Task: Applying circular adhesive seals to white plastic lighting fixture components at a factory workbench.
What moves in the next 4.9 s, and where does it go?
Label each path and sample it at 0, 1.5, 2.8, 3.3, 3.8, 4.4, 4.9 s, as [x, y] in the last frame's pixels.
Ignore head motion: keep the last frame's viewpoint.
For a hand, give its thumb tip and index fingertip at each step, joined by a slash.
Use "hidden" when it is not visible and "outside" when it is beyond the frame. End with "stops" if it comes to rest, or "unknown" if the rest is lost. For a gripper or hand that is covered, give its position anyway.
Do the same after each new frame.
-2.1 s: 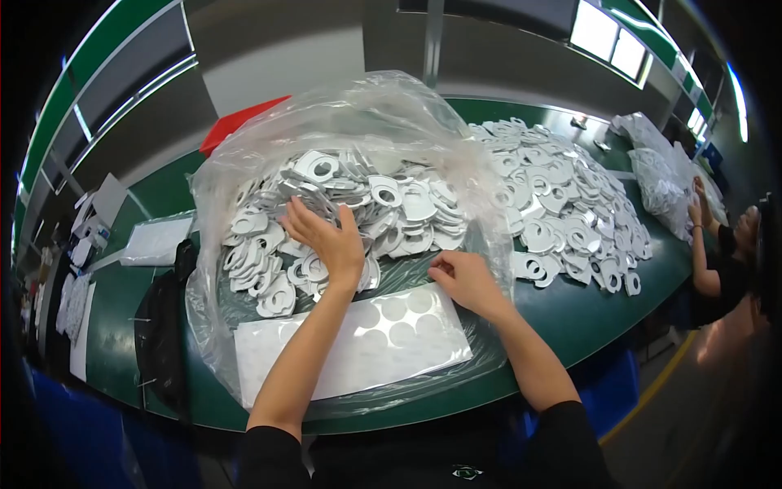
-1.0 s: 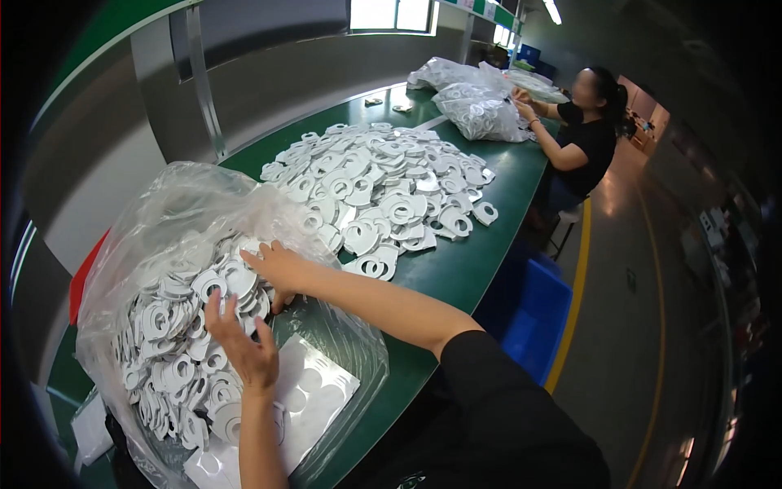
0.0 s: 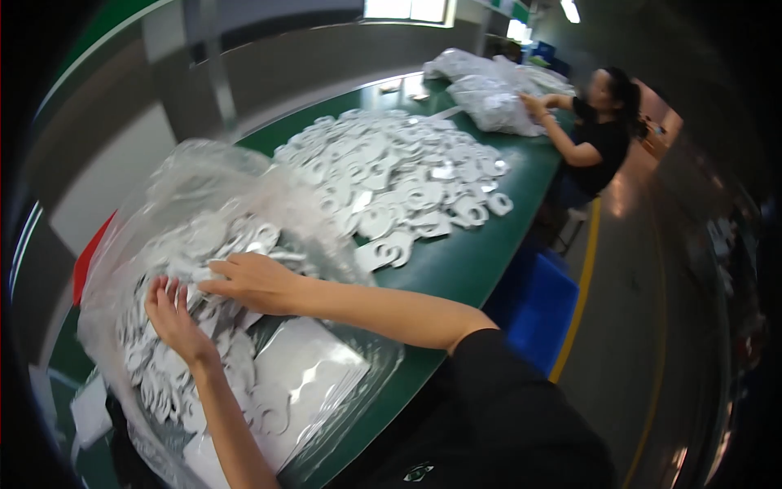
white plastic plate with round hole: hidden hidden [248, 373] [272, 335] [274, 337] [280, 347] [280, 340]
translucent adhesive ring seal: hidden hidden hidden hidden [322, 377] [272, 310] [269, 332]
left hand: [156, 291]/[157, 277] [300, 374]/[277, 348] [210, 356]/[261, 335] [240, 335]/[262, 328] [241, 336]/[273, 326] [256, 330]/[290, 328] [246, 331]/[284, 325]
right hand: [237, 290]/[205, 282] [271, 299]/[248, 298] [328, 341]/[322, 325] [330, 344]/[330, 341] [317, 401]/[305, 396] [286, 306]/[289, 292] [283, 326]/[286, 313]

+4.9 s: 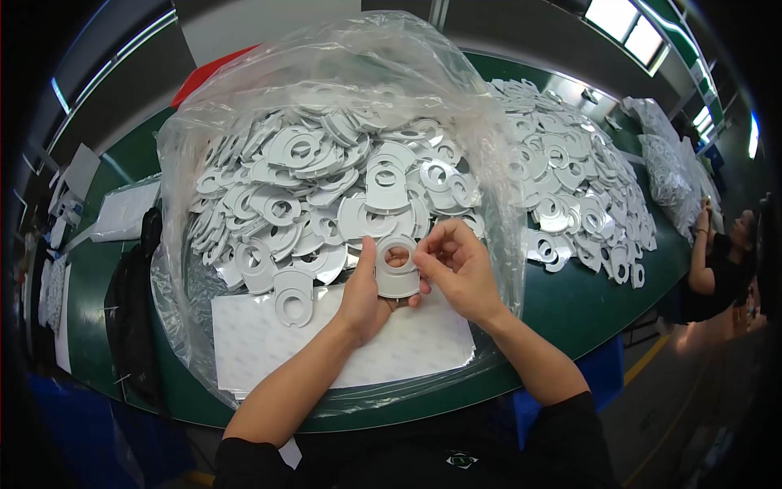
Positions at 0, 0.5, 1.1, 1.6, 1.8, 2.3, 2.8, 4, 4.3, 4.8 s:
white plastic plate with round hole: [397, 267] [397, 267] [397, 267] [396, 266] [396, 265] [395, 267] [407, 276] stops
translucent adhesive ring seal: [397, 254] [397, 255] [397, 254] [396, 255] [397, 254] [396, 256] [407, 264] stops
left hand: [364, 235]/[411, 253] [365, 235]/[415, 258] [365, 236]/[410, 257] [360, 235]/[406, 257] [356, 236]/[404, 254] [358, 236]/[419, 252] [369, 242]/[432, 270] [362, 230]/[421, 267] [364, 231]/[423, 269] [374, 240]/[435, 267]
right hand: [418, 258]/[429, 246] [417, 260]/[428, 251] [417, 260]/[426, 252] [416, 264]/[424, 254] [423, 265]/[422, 251] [425, 258]/[423, 241] [419, 255]/[432, 265] [434, 248]/[435, 254] [428, 250]/[418, 251] [418, 254]/[411, 252]

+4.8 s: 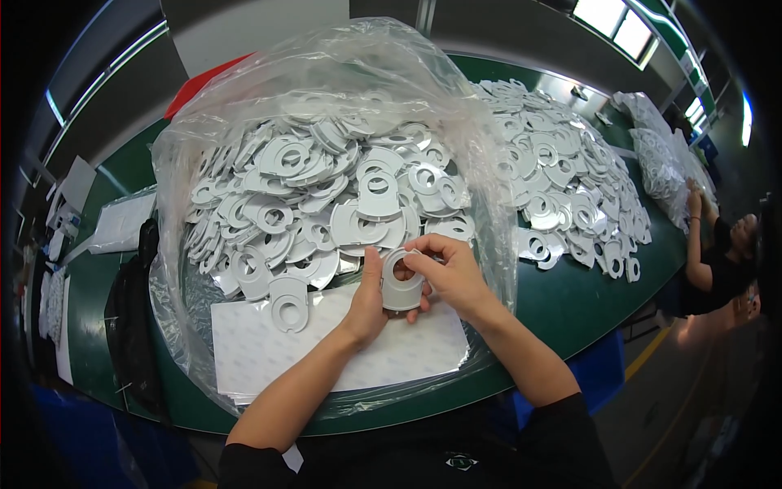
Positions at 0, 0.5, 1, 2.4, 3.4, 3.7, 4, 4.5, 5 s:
white plastic plate with round hole: [402, 280] [405, 279] [403, 278] [401, 278] [399, 277] [402, 278] [544, 148] hidden hidden
white plastic plate with round hole: [288, 306] [288, 306] [288, 306] [288, 306] [288, 306] [288, 306] [291, 299] [295, 288] [298, 297]
left hand: [365, 244]/[426, 269] [369, 251]/[426, 275] [360, 249]/[423, 266] [357, 242]/[415, 265] [358, 245]/[417, 265] [366, 241]/[424, 265] [384, 279]/[373, 239] [307, 325]/[274, 296] [307, 309]/[288, 299]
right hand: [408, 257]/[402, 255] [410, 254]/[404, 259] [401, 256]/[396, 259] [404, 283]/[401, 256] [413, 283]/[400, 259] [416, 263]/[414, 253] [553, 181]/[545, 172] [419, 310]/[413, 297] [437, 320]/[432, 296]

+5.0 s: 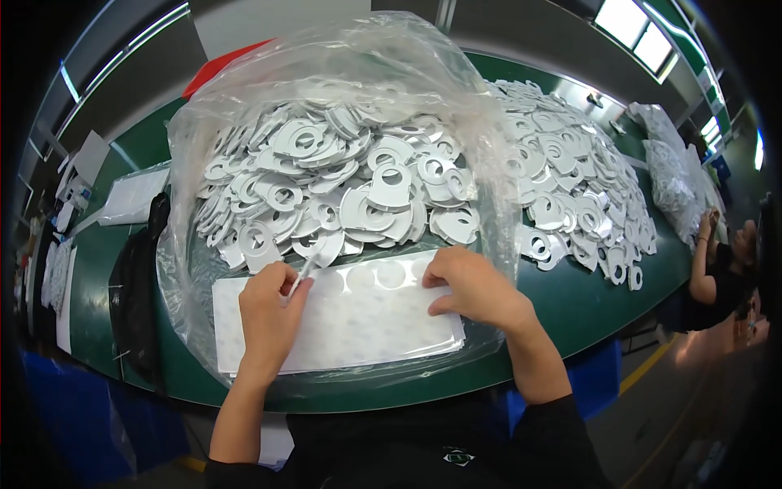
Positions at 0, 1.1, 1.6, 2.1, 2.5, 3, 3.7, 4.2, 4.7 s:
white plastic plate with round hole: [302, 274] [405, 259] [404, 261] [404, 262] [403, 262] [402, 261] [406, 266] [410, 272] [414, 273]
translucent adhesive ring seal: hidden [408, 244] [404, 249] [404, 250] [402, 251] [400, 249] [407, 254] [411, 260] [417, 261]
left hand: [310, 286]/[292, 276] [372, 231]/[423, 247] [373, 232]/[425, 249] [373, 232]/[423, 251] [372, 232]/[422, 252] [406, 243]/[419, 252] [418, 255]/[426, 258] [421, 261]/[431, 259] [365, 229]/[432, 261]
right hand: [436, 308]/[432, 284] [427, 242]/[427, 244] [422, 249]/[422, 250] [422, 251]/[422, 253] [421, 252]/[421, 253] [418, 253]/[422, 252] [427, 244]/[421, 240] [425, 247]/[427, 249] [420, 265]/[440, 256]

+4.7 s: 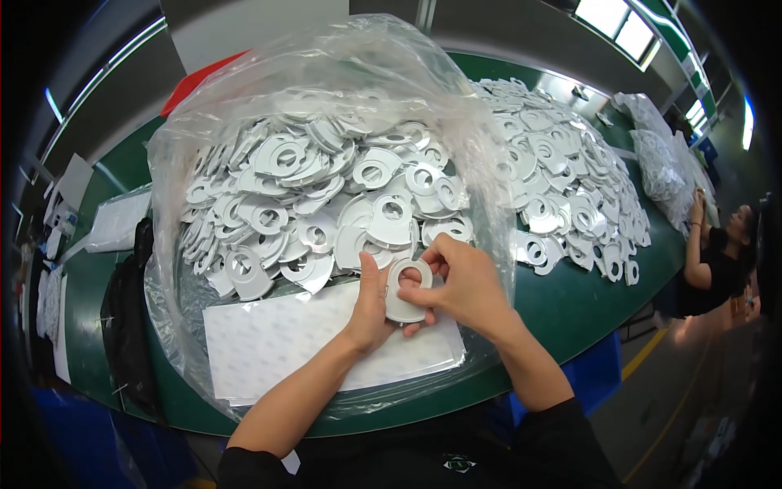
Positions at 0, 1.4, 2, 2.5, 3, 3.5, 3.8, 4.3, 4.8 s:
white plastic plate with round hole: [391, 218] [395, 234] [390, 265] [396, 268] stops
translucent adhesive ring seal: hidden hidden [436, 343] [398, 254] [398, 256] stops
left hand: [355, 249]/[426, 275] [390, 202]/[383, 182] [354, 240]/[407, 245] [360, 242]/[414, 254] [362, 241]/[415, 254] [361, 243]/[415, 256] [359, 242]/[413, 255] [400, 264]/[409, 262] [401, 265]/[408, 261]
right hand: [413, 281]/[434, 270] [437, 335]/[435, 313] [453, 352]/[467, 337] [421, 254]/[421, 257] [417, 257]/[417, 260] [417, 258]/[417, 261] [415, 258]/[416, 261] [413, 260]/[414, 262] [420, 253]/[421, 243]

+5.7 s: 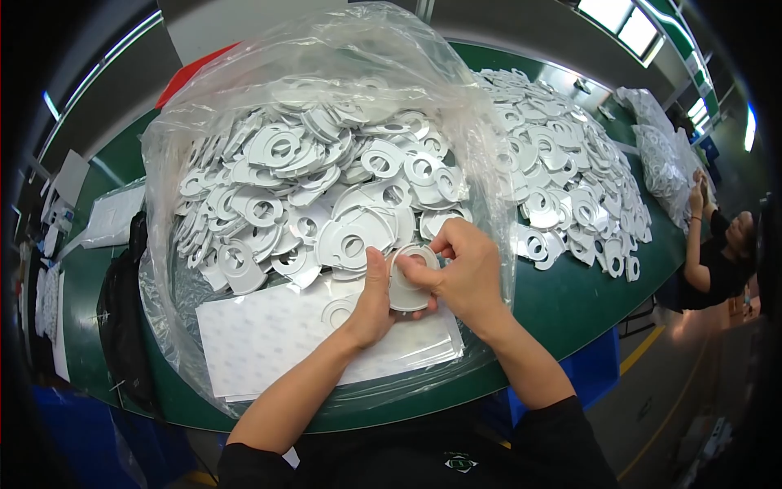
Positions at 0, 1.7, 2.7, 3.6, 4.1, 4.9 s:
white plastic plate with round hole: [343, 312] [353, 317] [378, 248] [391, 269] stops
translucent adhesive ring seal: hidden hidden hidden [427, 227] [399, 249] [389, 256]
left hand: [358, 243]/[431, 267] [354, 338]/[335, 291] [335, 226]/[387, 227] [364, 242]/[403, 257] [349, 238]/[412, 257] [348, 238]/[412, 258]
right hand: [407, 262]/[445, 257] [465, 211]/[458, 198] [411, 335]/[412, 316] [444, 232]/[436, 235] [419, 246]/[417, 250] [409, 259]/[410, 263]

